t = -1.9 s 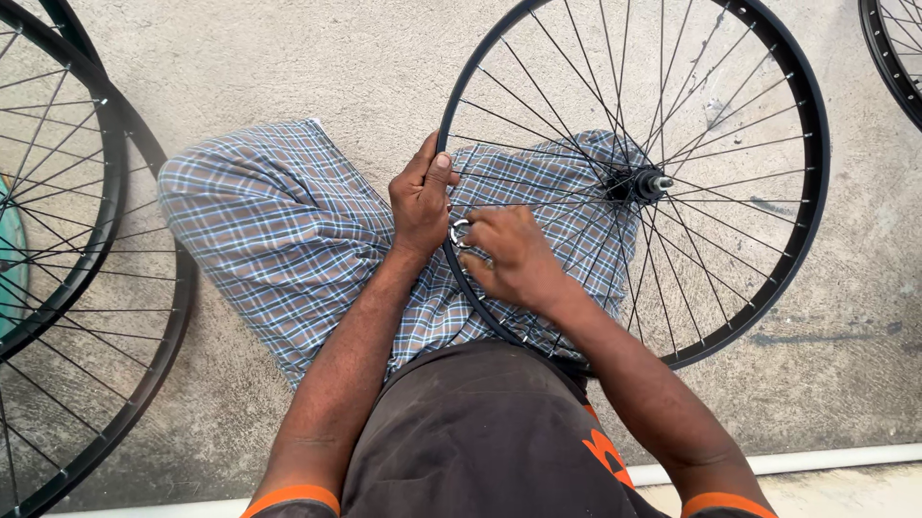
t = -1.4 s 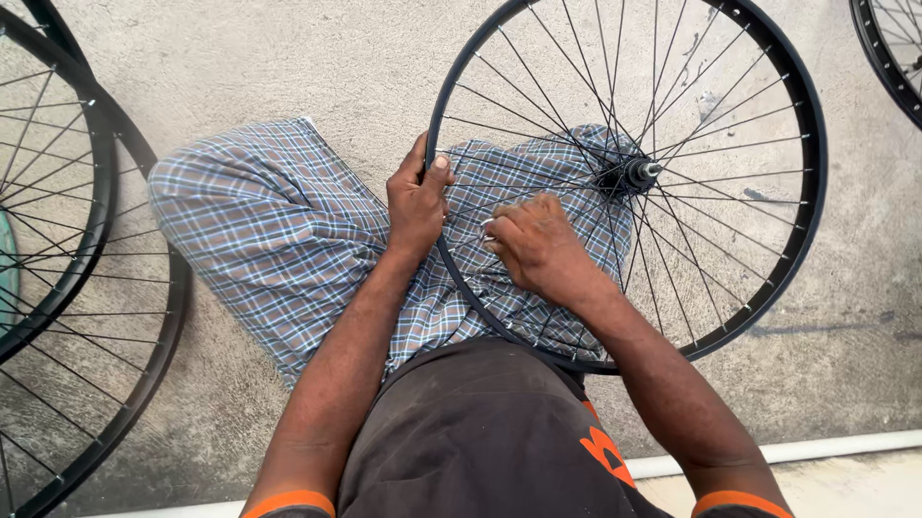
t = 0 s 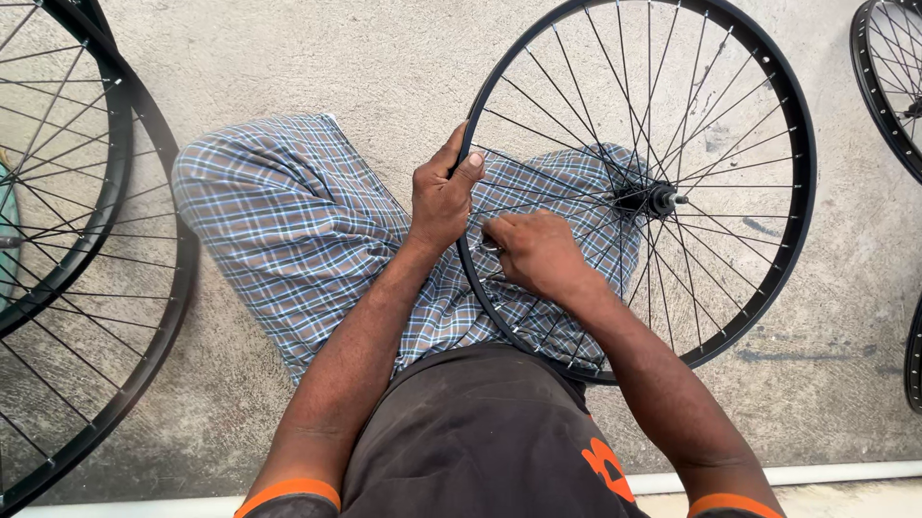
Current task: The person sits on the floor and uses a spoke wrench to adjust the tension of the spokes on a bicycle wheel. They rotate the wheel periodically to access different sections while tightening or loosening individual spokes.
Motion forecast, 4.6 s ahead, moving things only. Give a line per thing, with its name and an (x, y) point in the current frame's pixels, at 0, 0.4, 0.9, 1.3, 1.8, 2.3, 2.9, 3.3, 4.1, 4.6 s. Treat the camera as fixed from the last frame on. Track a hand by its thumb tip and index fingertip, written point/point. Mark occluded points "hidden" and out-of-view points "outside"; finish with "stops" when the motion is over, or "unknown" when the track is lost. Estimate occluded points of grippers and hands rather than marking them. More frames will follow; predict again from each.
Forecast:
black spoked bicycle wheel: (637, 190) (635, 192) (637, 195) (638, 196) (635, 193) (635, 198) (635, 199) (635, 190) (636, 190) (662, 160)
round silver spoke wrench: (491, 242) (497, 224) (473, 242) (473, 243) (484, 245) (527, 241) (480, 249) (501, 220) (486, 248) (504, 228)
left hand: (478, 156)/(471, 122) (484, 125)/(477, 96) (471, 157)/(458, 120) (469, 155)/(459, 121) (472, 154)/(464, 124) (476, 157)/(469, 124) (471, 162)/(463, 128) (472, 131)/(468, 103) (484, 167)/(469, 128) (515, 132)/(504, 79)
right hand: (493, 250)/(491, 235) (501, 242)/(507, 233) (474, 243)/(467, 232) (483, 248)/(471, 233) (487, 255)/(488, 245) (525, 247)/(526, 237) (480, 255)/(479, 246) (496, 244)/(505, 234) (487, 269)/(485, 256) (509, 239)/(511, 211)

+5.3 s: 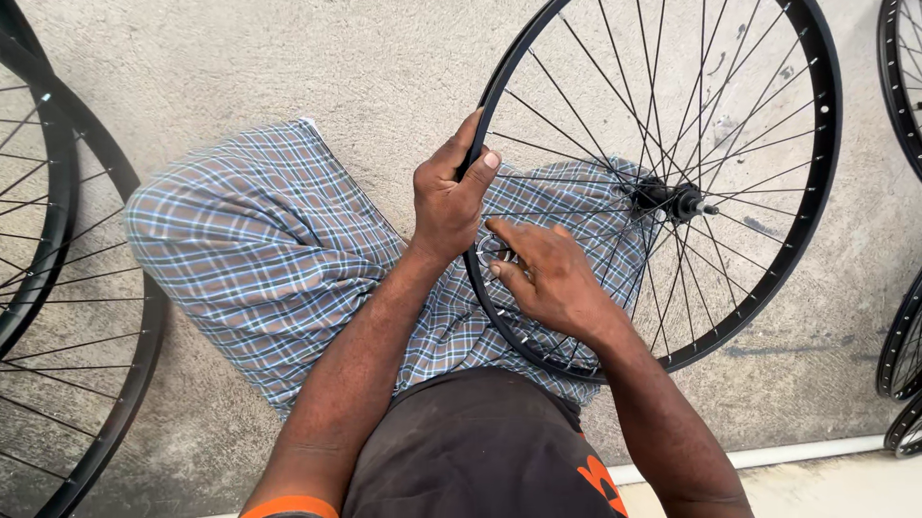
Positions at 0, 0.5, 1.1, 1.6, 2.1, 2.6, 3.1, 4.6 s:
black spoked bicycle wheel: (655, 183) (666, 208) (659, 202) (657, 198) (654, 189) stops
round silver spoke wrench: (503, 252) (511, 282) (517, 287) (506, 276) (497, 243) (495, 235) (496, 237) (490, 221)
left hand: (494, 155)/(483, 109) (511, 189)/(499, 137) (521, 201)/(510, 149) (503, 181)/(489, 131) (491, 143)/(480, 94) (498, 143)/(486, 95) (493, 144)/(482, 99) (466, 133)/(459, 93)
right hand: (493, 269)/(491, 226) (500, 295)/(502, 250) (511, 292)/(506, 267) (500, 277)/(495, 247) (496, 267)/(499, 257) (498, 260)/(495, 227) (488, 242)/(495, 231) (493, 239)/(491, 228)

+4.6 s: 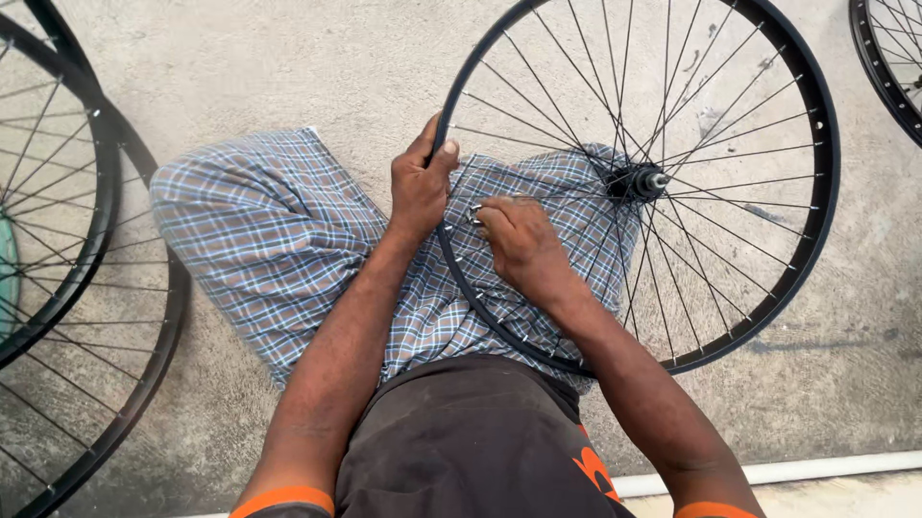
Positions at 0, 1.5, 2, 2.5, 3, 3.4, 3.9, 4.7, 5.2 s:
round silver spoke wrench: (477, 216) (461, 230) (476, 215) (466, 229) (470, 232) (478, 236) (475, 234) (469, 217) (475, 229)
right hand: (482, 234)/(478, 221) (465, 246)/(465, 224) (470, 238)/(481, 227) (465, 226)/(474, 225) (472, 253)/(477, 228) (484, 254)/(486, 229) (473, 258)/(477, 247) (470, 236)/(476, 232) (469, 243)/(481, 221)

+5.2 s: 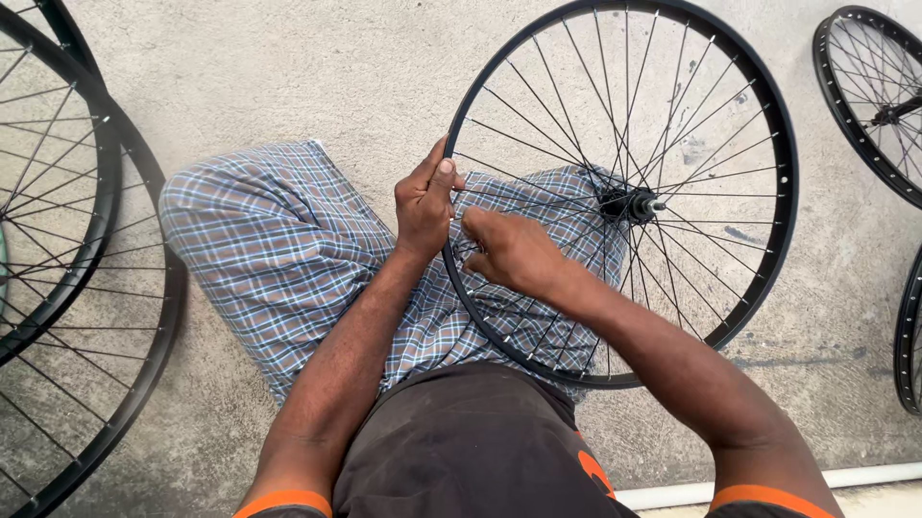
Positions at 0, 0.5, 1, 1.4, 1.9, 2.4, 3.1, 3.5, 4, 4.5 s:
round silver spoke wrench: (471, 245) (481, 247) (468, 243) (458, 214) (494, 253) (471, 260) (477, 261) (470, 254) (466, 226) (464, 231)
left hand: (448, 162)/(452, 133) (454, 159)/(454, 131) (454, 158)/(454, 131) (457, 148)/(451, 118) (463, 157)/(454, 125) (462, 158)/(458, 126) (463, 162)/(455, 129) (467, 158)/(460, 125) (454, 149)/(456, 123) (454, 154)/(454, 130)
right hand: (466, 259)/(478, 237) (481, 261)/(484, 243) (464, 259)/(466, 233) (453, 220)/(457, 206) (498, 265)/(497, 254) (472, 278)/(476, 256) (475, 276)/(474, 255) (490, 254)/(481, 244) (464, 243)/(467, 226) (466, 250)/(470, 228)

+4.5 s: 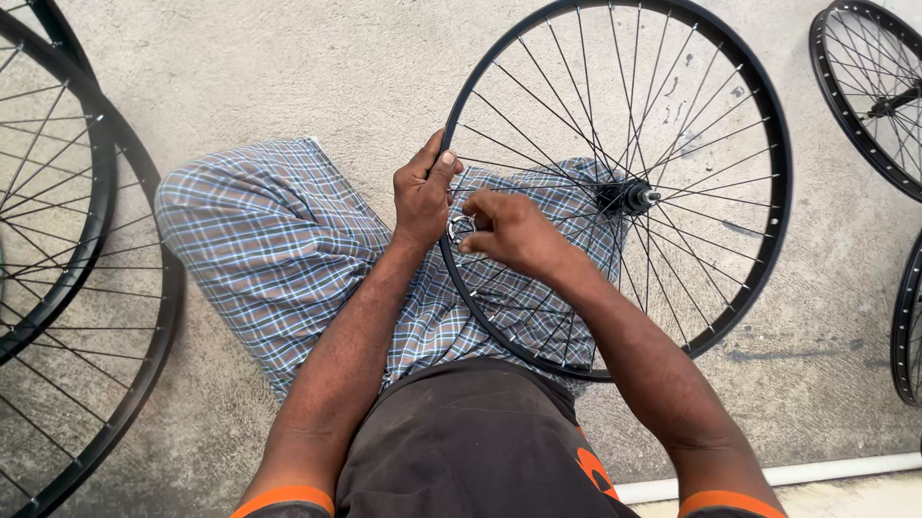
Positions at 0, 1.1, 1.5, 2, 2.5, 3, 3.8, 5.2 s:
round silver spoke wrench: (462, 227) (508, 228) (461, 232) (504, 192) (471, 235) (475, 237) (482, 245) (473, 238)
left hand: (451, 150)/(451, 126) (452, 156)/(450, 127) (454, 159)/(450, 131) (465, 127)/(457, 98) (465, 158)/(456, 124) (473, 157)/(465, 125) (470, 162)/(463, 129) (461, 164)/(454, 131)
right hand: (464, 246)/(468, 225) (501, 240)/(514, 229) (461, 245)/(462, 220) (499, 216)/(505, 203) (466, 238)/(466, 229) (477, 256)/(478, 235) (477, 255)/(485, 231) (472, 260)/(474, 245)

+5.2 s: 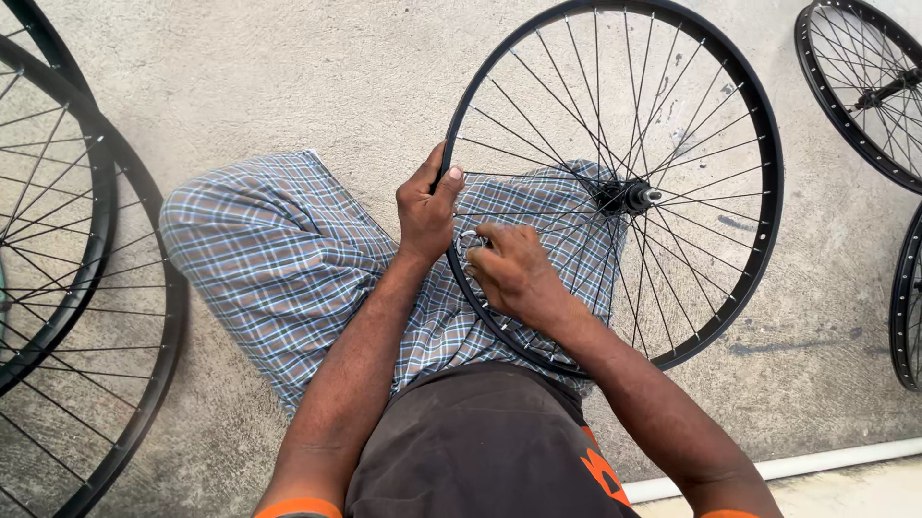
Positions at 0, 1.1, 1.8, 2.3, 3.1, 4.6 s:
round silver spoke wrench: (473, 243) (483, 237) (468, 247) (461, 250) (503, 253) (465, 251)
left hand: (458, 170)/(449, 138) (441, 156)/(444, 135) (444, 162)/(447, 141) (440, 161)/(446, 141) (438, 158)/(443, 138) (450, 157)/(450, 133)
right hand: (472, 265)/(474, 250) (491, 240)/(481, 232) (466, 264)/(464, 233) (468, 246)/(465, 242) (509, 255)/(499, 247) (476, 250)/(476, 246)

